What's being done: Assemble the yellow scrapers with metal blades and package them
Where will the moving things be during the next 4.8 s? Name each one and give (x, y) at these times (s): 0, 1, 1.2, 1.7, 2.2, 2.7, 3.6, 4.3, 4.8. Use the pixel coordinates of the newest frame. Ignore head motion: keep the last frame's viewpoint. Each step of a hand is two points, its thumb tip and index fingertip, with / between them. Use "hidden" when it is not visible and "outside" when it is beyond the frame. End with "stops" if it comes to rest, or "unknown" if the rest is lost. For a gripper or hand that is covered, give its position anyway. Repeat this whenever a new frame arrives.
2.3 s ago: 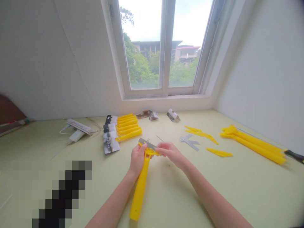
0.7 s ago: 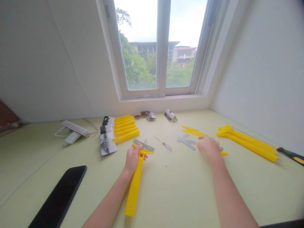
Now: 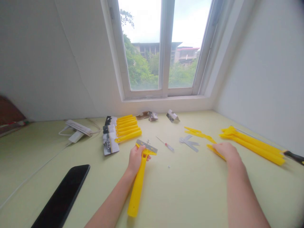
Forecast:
yellow plastic clamp plate: hidden (167, 139) (161, 136) (148, 146) (149, 149) (149, 150) (147, 150) (151, 150) (156, 150)
left hand: (145, 145)/(145, 147) (146, 145)/(146, 147) (146, 145)/(147, 147) (146, 145)/(148, 146) (148, 147)/(150, 148) (145, 147)/(150, 150) (148, 147)/(151, 149) (151, 148)/(154, 150) (154, 151)/(155, 156)

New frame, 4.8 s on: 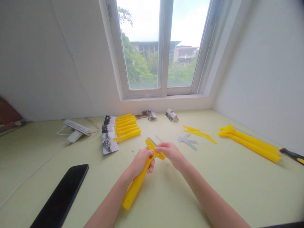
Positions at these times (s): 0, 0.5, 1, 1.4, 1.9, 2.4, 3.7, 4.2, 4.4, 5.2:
yellow scraper with metal blade: (140, 177) (141, 178) (133, 170) (133, 170) (133, 171) (134, 171) (140, 180) (141, 180) (140, 180) (136, 173)
yellow plastic clamp plate: (155, 149) (156, 150) (140, 141) (141, 142) (142, 143) (143, 143) (157, 157) (157, 157) (155, 157) (143, 145)
left hand: (153, 150)/(154, 155) (154, 149)/(156, 155) (140, 141)/(142, 146) (142, 142)/(144, 147) (142, 142)/(144, 145) (143, 142)/(143, 145) (154, 152)/(158, 152) (156, 152)/(159, 152) (155, 151)/(158, 151) (142, 144)/(144, 146)
right hand: (156, 149)/(157, 150) (155, 148)/(154, 151) (165, 145)/(161, 145) (155, 151)/(151, 149) (154, 148)/(152, 150) (155, 149)/(152, 150) (151, 149)/(151, 148) (152, 150)/(153, 148) (152, 148)/(152, 148) (172, 166)/(169, 165)

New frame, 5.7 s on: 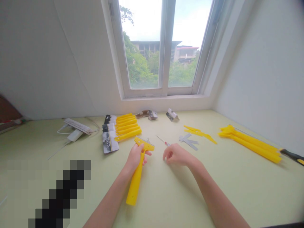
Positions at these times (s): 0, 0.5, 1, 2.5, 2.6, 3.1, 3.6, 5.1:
yellow scraper with metal blade: (137, 173) (138, 175) (139, 176) (141, 182) (140, 183) (152, 150) (138, 165) (141, 167)
yellow plastic clamp plate: (144, 144) (148, 147) (148, 147) (156, 143) (156, 143) (155, 143) (144, 136) (153, 140)
small metal screw: (165, 160) (158, 150) (154, 151) hidden hidden hidden hidden hidden
left hand: (145, 144)/(146, 146) (148, 145)/(150, 148) (150, 146)/(151, 149) (155, 159)/(161, 147) (153, 160)/(161, 147) (149, 157)/(160, 145) (145, 150)/(146, 137) (152, 151)/(150, 140)
right hand: (169, 162)/(165, 162) (160, 153)/(159, 154) (154, 151)/(155, 150) (163, 147)/(162, 148) (163, 148)/(162, 148) (161, 145)/(160, 145) (157, 141)/(152, 140) (160, 142)/(161, 144)

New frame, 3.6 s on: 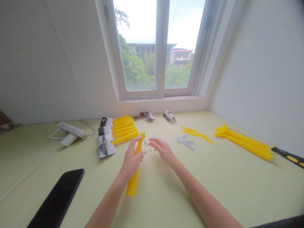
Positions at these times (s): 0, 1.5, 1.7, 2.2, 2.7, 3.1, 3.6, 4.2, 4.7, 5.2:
yellow plastic clamp plate: (141, 139) (150, 142) (150, 142) (150, 142) (151, 142) (148, 140) (140, 139) stops
left hand: (142, 153)/(143, 140) (149, 154)/(147, 143) (149, 154)/(147, 142) (148, 154)/(147, 142) (149, 155)/(148, 142) (146, 151)/(144, 140) (141, 148)/(137, 139) stops
right hand: (154, 144)/(149, 142) (157, 144)/(158, 146) (157, 144)/(157, 145) (158, 144)/(158, 145) (159, 146)/(159, 146) (161, 142)/(160, 142) (171, 139)/(170, 139) stops

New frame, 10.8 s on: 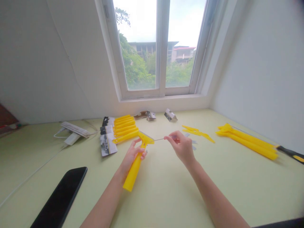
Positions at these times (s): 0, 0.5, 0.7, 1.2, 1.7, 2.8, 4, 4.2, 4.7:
yellow scraper with metal blade: (136, 165) (135, 164) (135, 164) (128, 158) (130, 159) (141, 170) (138, 165) (135, 163) (131, 160)
yellow plastic clamp plate: (146, 139) (145, 139) (145, 139) (133, 134) (137, 136) (153, 145) (147, 142) (143, 140) (138, 138)
left hand: (144, 149)/(143, 139) (144, 149)/(141, 139) (144, 148)/(141, 138) (134, 143)/(128, 134) (137, 144)/(133, 135) (152, 155)/(152, 144) (147, 150)/(143, 141) (142, 147)/(139, 139) (138, 145)/(134, 137)
right hand: (167, 137)/(170, 139) (165, 140)/(167, 141) (166, 138)/(166, 139) (166, 141)/(164, 141) (147, 152)/(147, 152) (155, 142)/(154, 142) (165, 142)/(163, 143) (168, 140)/(165, 141) (168, 139)/(166, 143)

